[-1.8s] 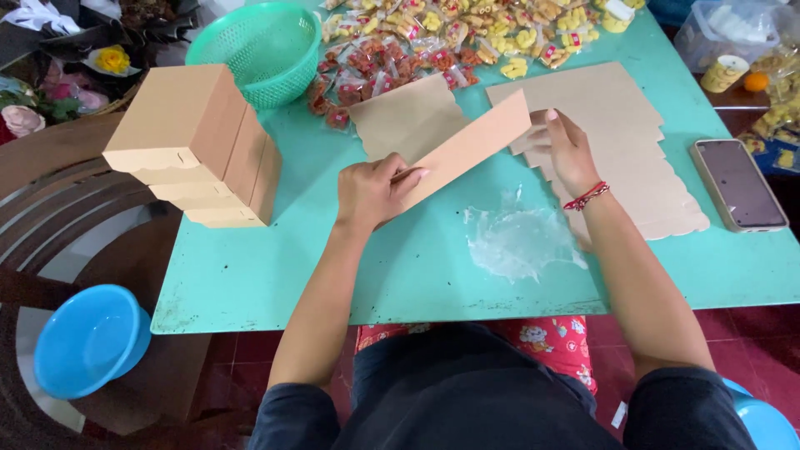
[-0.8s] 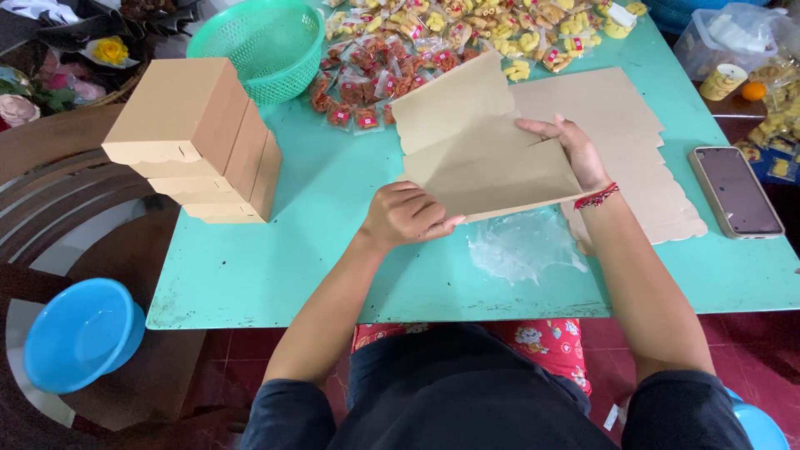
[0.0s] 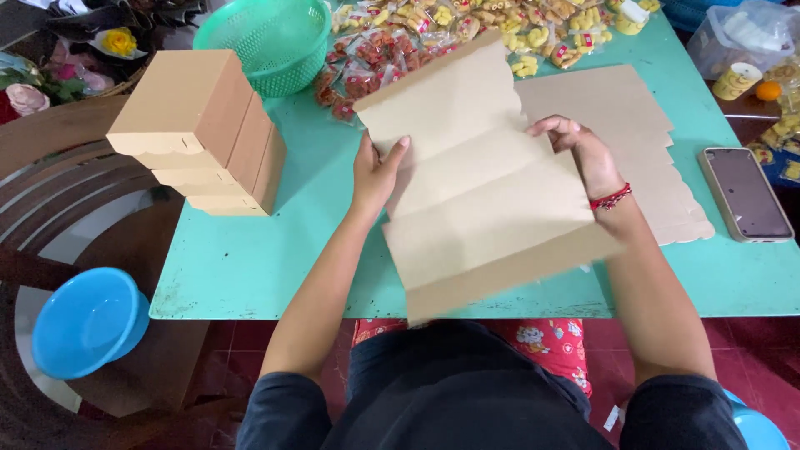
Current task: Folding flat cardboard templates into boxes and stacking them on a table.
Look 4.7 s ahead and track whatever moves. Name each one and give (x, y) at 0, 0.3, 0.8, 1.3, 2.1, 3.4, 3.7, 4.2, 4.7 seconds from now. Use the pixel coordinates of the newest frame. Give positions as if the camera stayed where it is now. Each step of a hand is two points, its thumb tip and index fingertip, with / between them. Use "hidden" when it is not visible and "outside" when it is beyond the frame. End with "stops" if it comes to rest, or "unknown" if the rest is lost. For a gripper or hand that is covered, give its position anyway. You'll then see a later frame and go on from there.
brown cardboard box template: (472, 185) (476, 211) (478, 216) (485, 221) (482, 225) (449, 165) (457, 178) (492, 163) (481, 186)
left hand: (407, 140)/(380, 118) (426, 156)/(414, 137) (422, 152)/(401, 131) (465, 204)/(468, 188) (413, 145)/(417, 154) (323, 149)/(337, 146) (358, 140)/(363, 126) (399, 163)/(396, 106) (389, 165)/(395, 144)
right hand: (567, 128)/(538, 128) (545, 130)/(544, 112) (523, 140)/(526, 123) (538, 134)/(532, 118) (530, 131)/(530, 135) (713, 81)/(656, 77) (536, 144)/(546, 124) (449, 236)/(445, 193) (502, 224)/(486, 190)

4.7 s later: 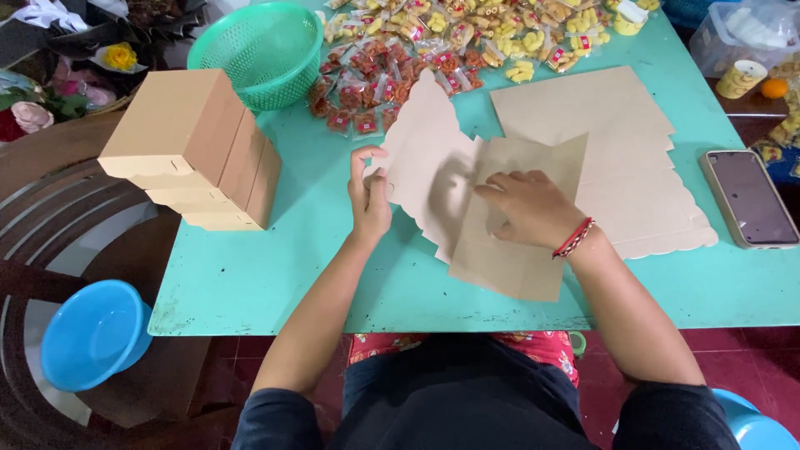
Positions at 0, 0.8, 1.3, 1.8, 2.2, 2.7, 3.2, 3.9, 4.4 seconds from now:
brown cardboard box template: (475, 194) (488, 178) (488, 167) (474, 117) (525, 83) (521, 141) stops
left hand: (380, 175)/(386, 155) (377, 169)/(372, 166) (385, 143)/(396, 130) (391, 126)/(405, 109) (427, 178)/(414, 137) (420, 198)/(418, 176) (425, 197)/(418, 179) (420, 191)/(412, 188) (414, 190)/(394, 159)
right hand: (498, 231)/(481, 197) (435, 282)/(423, 197) (463, 265)/(448, 200) (574, 157)/(558, 170) (564, 127)/(555, 120) (487, 201)/(476, 180) (435, 194)/(424, 182) (434, 205)/(430, 190) (438, 208)/(430, 199)

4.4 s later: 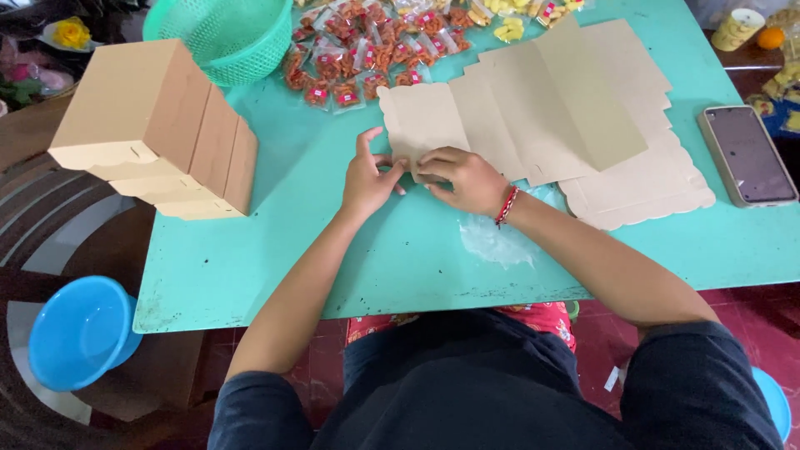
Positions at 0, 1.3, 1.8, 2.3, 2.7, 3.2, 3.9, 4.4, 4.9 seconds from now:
brown cardboard box template: (510, 110) (509, 113) (507, 111) (504, 113) (500, 113) (501, 115) (500, 116) (497, 118) (498, 126)
left hand: (401, 165)/(379, 133) (404, 158)/(408, 167) (397, 155)/(408, 167) (379, 140)/(399, 158) (397, 144)/(402, 142) (426, 174)/(403, 135) (427, 167)/(404, 135) (430, 165)/(408, 141) (433, 169)/(430, 166)
right hand: (428, 183)/(419, 174) (428, 177)/(425, 171) (435, 173)/(428, 167) (439, 167)/(432, 164) (440, 160)/(432, 161) (436, 162)/(431, 163) (437, 165)/(426, 153) (436, 164)/(427, 159) (430, 167)/(419, 166)

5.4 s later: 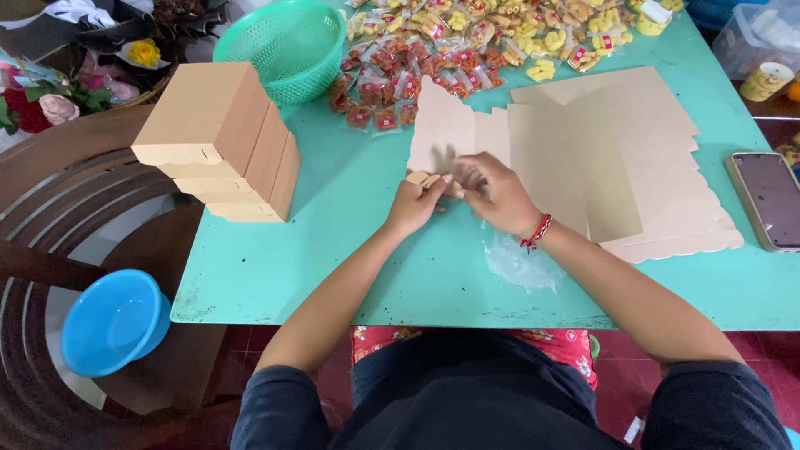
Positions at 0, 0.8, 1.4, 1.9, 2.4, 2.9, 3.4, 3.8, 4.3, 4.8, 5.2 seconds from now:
brown cardboard box template: (522, 162) (472, 115) (496, 127) (484, 124) (488, 125) (469, 131) (477, 126) (479, 124) (462, 138) (439, 133) (459, 126)
left hand: (449, 178)/(449, 191) (435, 151)/(448, 163) (454, 165)/(464, 183) (446, 169)/(457, 184) (438, 167)/(453, 190) (452, 169)/(464, 180) (445, 163)/(467, 178) (441, 164)/(467, 173) (460, 176)/(465, 186) (438, 172)/(446, 169) (425, 168)/(444, 179)
right hand: (460, 190)/(454, 164) (453, 174)/(448, 184) (459, 176)/(455, 183) (468, 167)/(469, 170) (498, 157)/(472, 174) (478, 162)/(470, 176) (495, 150)/(487, 160) (506, 149)/(480, 170) (491, 159)/(474, 183) (507, 166)/(474, 164) (495, 163)/(508, 142)

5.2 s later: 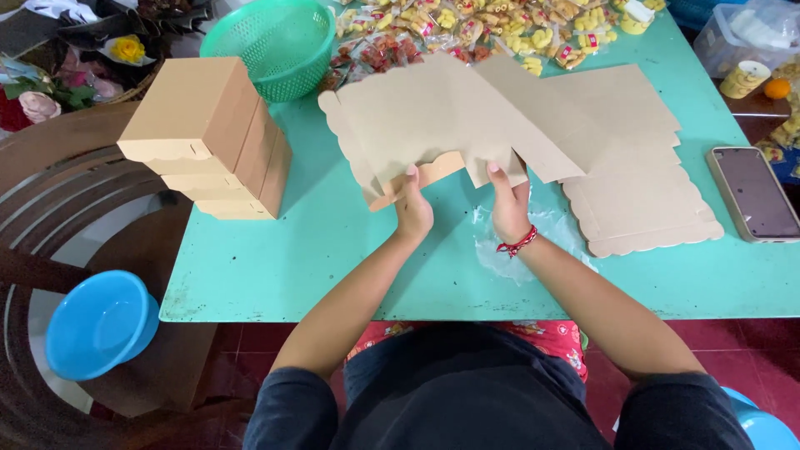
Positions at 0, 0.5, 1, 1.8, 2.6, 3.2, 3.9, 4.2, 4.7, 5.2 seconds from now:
brown cardboard box template: (450, 122) (440, 143) (448, 141) (448, 139) (455, 141) (453, 140) (451, 140) (457, 133) (462, 135) (477, 129)
left hand: (416, 165)/(435, 175) (456, 161)/(448, 174) (439, 176)/(444, 178) (439, 172)/(421, 186) (437, 173)/(429, 186) (427, 171)/(425, 164) (443, 154)/(439, 158) (455, 161)/(442, 158) (469, 186)/(461, 177) (469, 185)/(461, 186)
right hand: (485, 159)/(498, 138) (465, 176)/(466, 167) (468, 181)/(454, 184) (467, 184)/(456, 192) (467, 184)/(452, 205) (451, 215)/(442, 211) (464, 179)/(451, 181) (471, 163)/(463, 168) (474, 165)/(463, 175) (467, 172)/(457, 169)

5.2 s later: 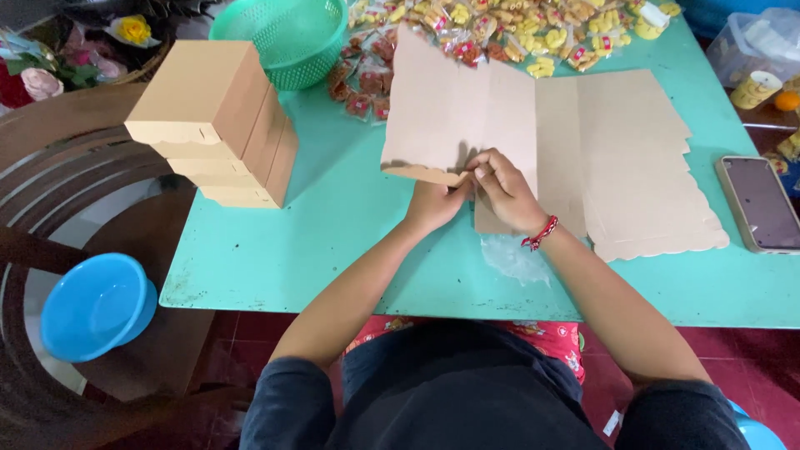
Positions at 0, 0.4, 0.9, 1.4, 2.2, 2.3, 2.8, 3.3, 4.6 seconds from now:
brown cardboard box template: (490, 127) (481, 104) (436, 92) (464, 98) (489, 126) (489, 124) (482, 127) (487, 125) (457, 142)
left hand: (478, 184)/(470, 185) (449, 162)/(449, 168) (434, 148)/(434, 148) (455, 150)/(456, 153) (481, 169)/(484, 181) (481, 168)/(485, 182) (482, 175)/(485, 184) (482, 175)/(486, 190) (433, 162)/(440, 169)
right hand: (478, 170)/(468, 167) (460, 203)/(454, 191) (439, 215)/(434, 178) (446, 191)/(453, 168) (499, 153)/(470, 166) (502, 151)/(470, 166) (509, 156)/(477, 172) (503, 151)/(478, 170) (468, 205)/(479, 179)

